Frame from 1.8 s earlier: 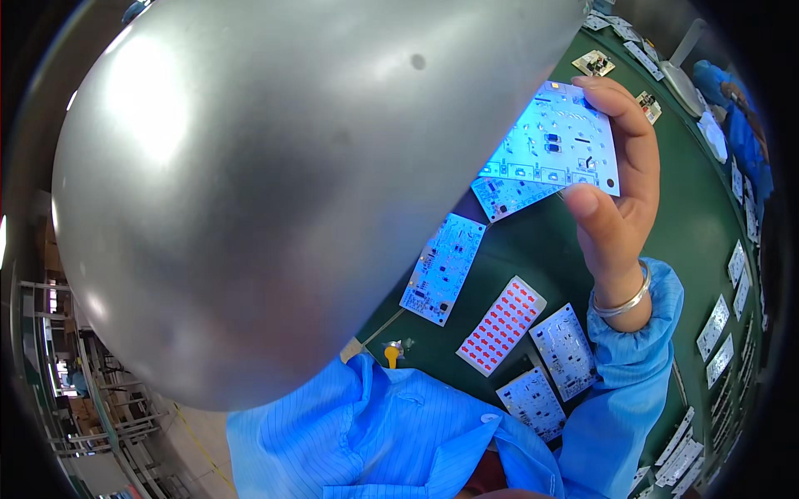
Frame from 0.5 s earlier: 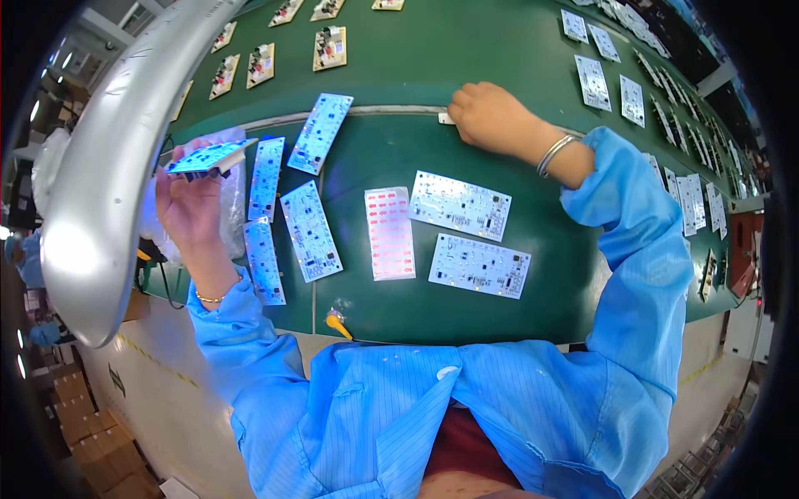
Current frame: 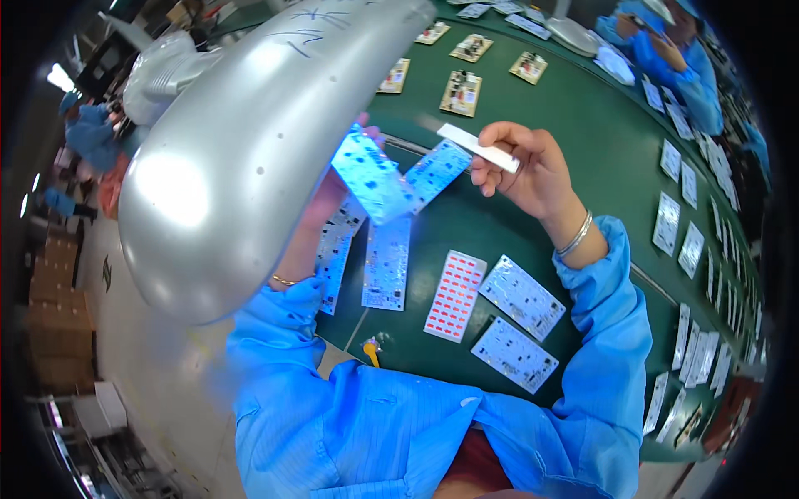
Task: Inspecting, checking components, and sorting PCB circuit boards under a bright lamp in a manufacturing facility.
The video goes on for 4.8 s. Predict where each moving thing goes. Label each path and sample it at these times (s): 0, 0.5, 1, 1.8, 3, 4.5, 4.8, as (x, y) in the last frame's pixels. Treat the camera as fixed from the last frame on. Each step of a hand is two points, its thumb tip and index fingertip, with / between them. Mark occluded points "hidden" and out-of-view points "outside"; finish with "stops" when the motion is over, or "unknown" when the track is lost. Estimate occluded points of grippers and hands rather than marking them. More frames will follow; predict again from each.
white circuit board with tan component side: (371, 175) (373, 162) (356, 161) hidden (357, 179) hidden hidden
flat white strip tool: (478, 147) (398, 123) (430, 114) (425, 104) (395, 192) (393, 207) (396, 208)
left hand: (309, 129)/(345, 110) (347, 197)/(328, 116) (332, 254)/(349, 142) (261, 114)/(319, 83) (225, 154)/(295, 94) (221, 178)/(298, 107) (216, 177)/(301, 105)
right hand: (508, 142)/(481, 133) (421, 131)/(414, 143) (397, 128)/(412, 159) (420, 77)/(411, 122) (373, 134)/(361, 149) (377, 151)/(374, 169) (374, 159)/(370, 168)

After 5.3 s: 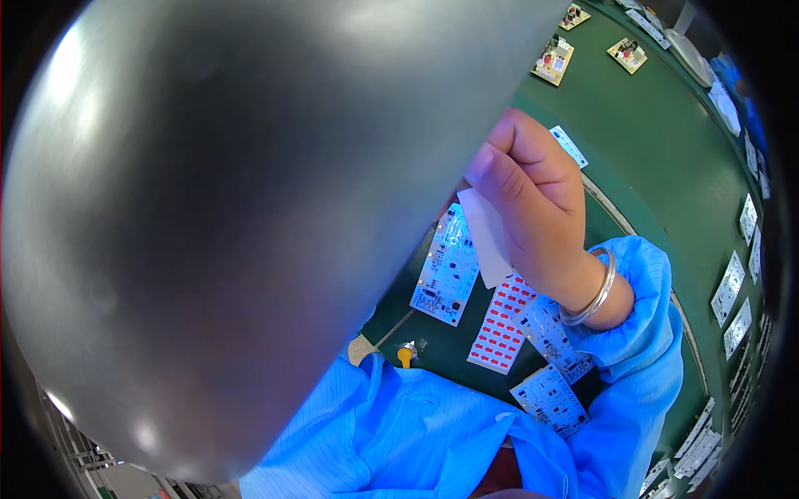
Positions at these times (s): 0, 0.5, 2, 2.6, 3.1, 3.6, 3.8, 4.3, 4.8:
white circuit board with tan component side: hidden hidden (427, 197) (422, 205) (421, 210) (432, 217) (438, 224) (430, 238) (430, 233)
flat white strip tool: (486, 235) (476, 242) (481, 251) (490, 238) (492, 240) hidden hidden hidden hidden
left hand: (196, 159)/(397, 38) (209, 164)/(381, 48) (241, 104)/(371, 28) (220, 128)/(365, 36) (228, 146)/(374, 49) (217, 165)/(370, 63) (239, 168)/(393, 69) (237, 176)/(388, 75) (231, 165)/(387, 61)
right hand: (472, 160)/(465, 172) (449, 168)/(455, 178) (443, 175)/(456, 186) (481, 157)/(478, 179) (471, 155)/(474, 170) (471, 166)/(469, 165) (477, 170)/(475, 168) (457, 177)/(466, 175) (463, 172)/(465, 169)

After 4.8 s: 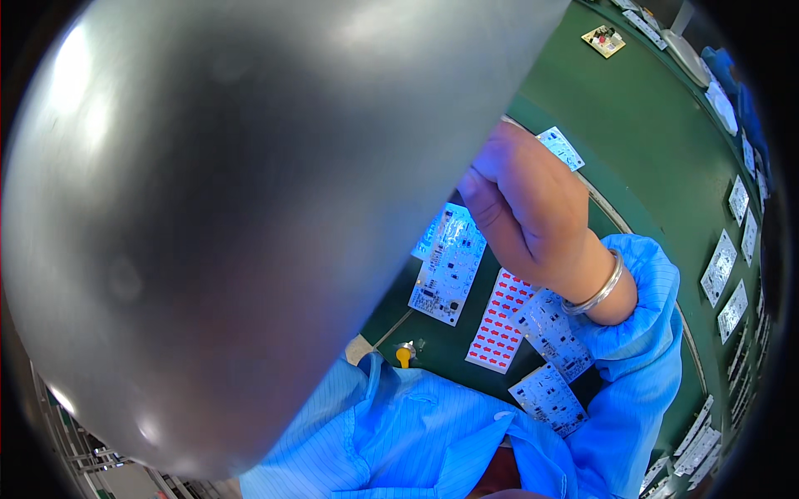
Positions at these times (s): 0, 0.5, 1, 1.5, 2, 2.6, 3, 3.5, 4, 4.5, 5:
white circuit board with tan component side: (428, 236) (423, 223) (417, 221) (370, 160) (513, 143) (594, 102) (550, 84) stops
white circuit board with tan component side: (718, 267) (718, 267) (718, 267) (718, 267) (718, 267) (718, 267) (718, 267) hidden (497, 113) (492, 100) (475, 103)
left hand: (227, 167)/(386, 61) (233, 165)/(404, 55) (208, 169)/(375, 39) (233, 156)/(388, 32) (521, 188)/(514, 104) (526, 217)/(554, 139) (497, 227)/(511, 150) (488, 203)/(507, 141) (468, 152)/(453, 48) (439, 144)/(412, 36) (405, 140)/(326, 44)
right hand: (461, 174)/(464, 171) (460, 181)/(464, 183) (460, 181)/(464, 182) (545, 247)/(554, 239) (570, 196)/(561, 196) (632, 86)/(622, 94) (626, 118)/(648, 109) (694, 232)/(713, 208) (550, 146)/(532, 86) (531, 137)/(564, 29) (524, 137)/(552, 29)

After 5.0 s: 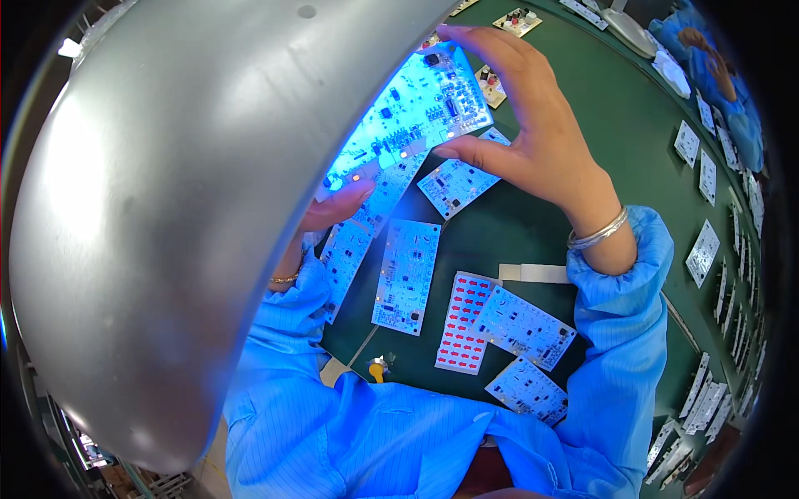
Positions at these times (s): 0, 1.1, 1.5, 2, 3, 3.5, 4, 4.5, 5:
white circuit board with tan component side: (409, 119) (400, 92) (205, 175) (142, 223) hidden hidden hidden hidden hidden
white circuit board with tan component side: (702, 252) (702, 252) (702, 252) (702, 247) (702, 240) (455, 147) (435, 120) (421, 133) (439, 127)
left hand: (341, 171)/(248, 110) (353, 151)/(283, 86) (364, 169)/(307, 99) (157, 234)/(146, 226) (160, 129)/(166, 122) (375, 217)/(348, 135) (332, 175)/(257, 124) (329, 185)/(233, 136) (348, 183)/(236, 131)
right hand: (452, 144)/(456, 35) (394, 152)/(402, 42) (419, 148)/(416, 77) (576, 152)/(566, 136) (684, 249)/(707, 249) (499, 183)/(474, 101) (459, 146)/(455, 64) (444, 156)/(442, 72) (447, 154)/(447, 75)

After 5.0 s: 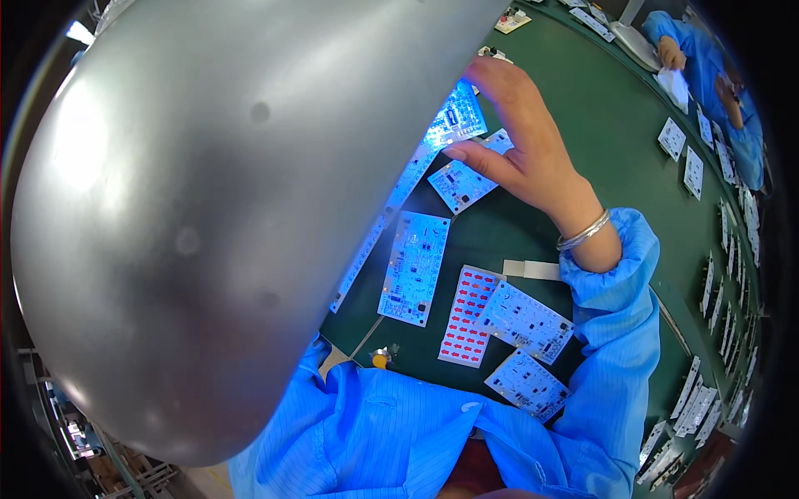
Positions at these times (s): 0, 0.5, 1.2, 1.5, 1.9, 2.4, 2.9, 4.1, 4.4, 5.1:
white circuit board with tan component side: (454, 120) (443, 112) (448, 98) (450, 93) (573, 83) (530, 76) stops
white circuit board with tan component side: (672, 138) (672, 138) (672, 138) (672, 138) (672, 138) (672, 138) (672, 138) (436, 142) (457, 131) (516, 152)
left hand: (356, 174)/(245, 116) (308, 118)/(347, 119) (319, 115)/(385, 127) (322, 129)/(387, 126) (345, 136)/(397, 133) (339, 143)/(391, 142) (319, 142)/(369, 146) (402, 187)/(328, 97) unknown
right hand: (457, 147)/(461, 69) (464, 118)/(450, 95) (483, 96)/(458, 117) (511, 84)/(492, 88) (585, 101)/(578, 93) (537, 94)/(527, 107) (605, 94)/(630, 88) (471, 165)/(476, 106) (458, 163)/(472, 78) (467, 162)/(481, 81)

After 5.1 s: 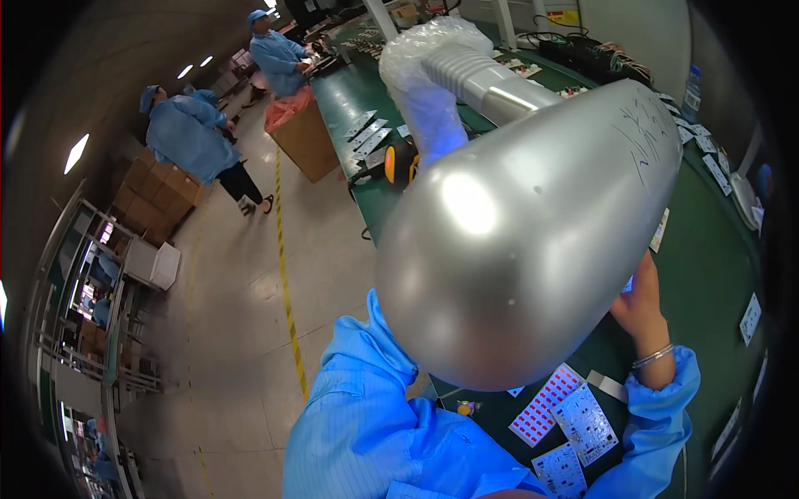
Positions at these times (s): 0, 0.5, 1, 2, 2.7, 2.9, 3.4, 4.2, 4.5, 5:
white circuit board with tan component side: (627, 286) hidden hidden (588, 253) (610, 254) (610, 254) (572, 249) (687, 246) stops
white circuit board with tan component side: (750, 319) (750, 319) (750, 319) (750, 319) (750, 319) (750, 319) (750, 319) (750, 319) (750, 302) (662, 263)
right hand: (596, 283)/(627, 225) (595, 283)/(625, 226) (597, 284)/(628, 231) (595, 282)/(627, 224) (603, 276)/(632, 217) (608, 270)/(623, 230) (635, 230)/(607, 249) (688, 263)/(685, 260) (736, 298)/(750, 304) (645, 294)/(662, 247)

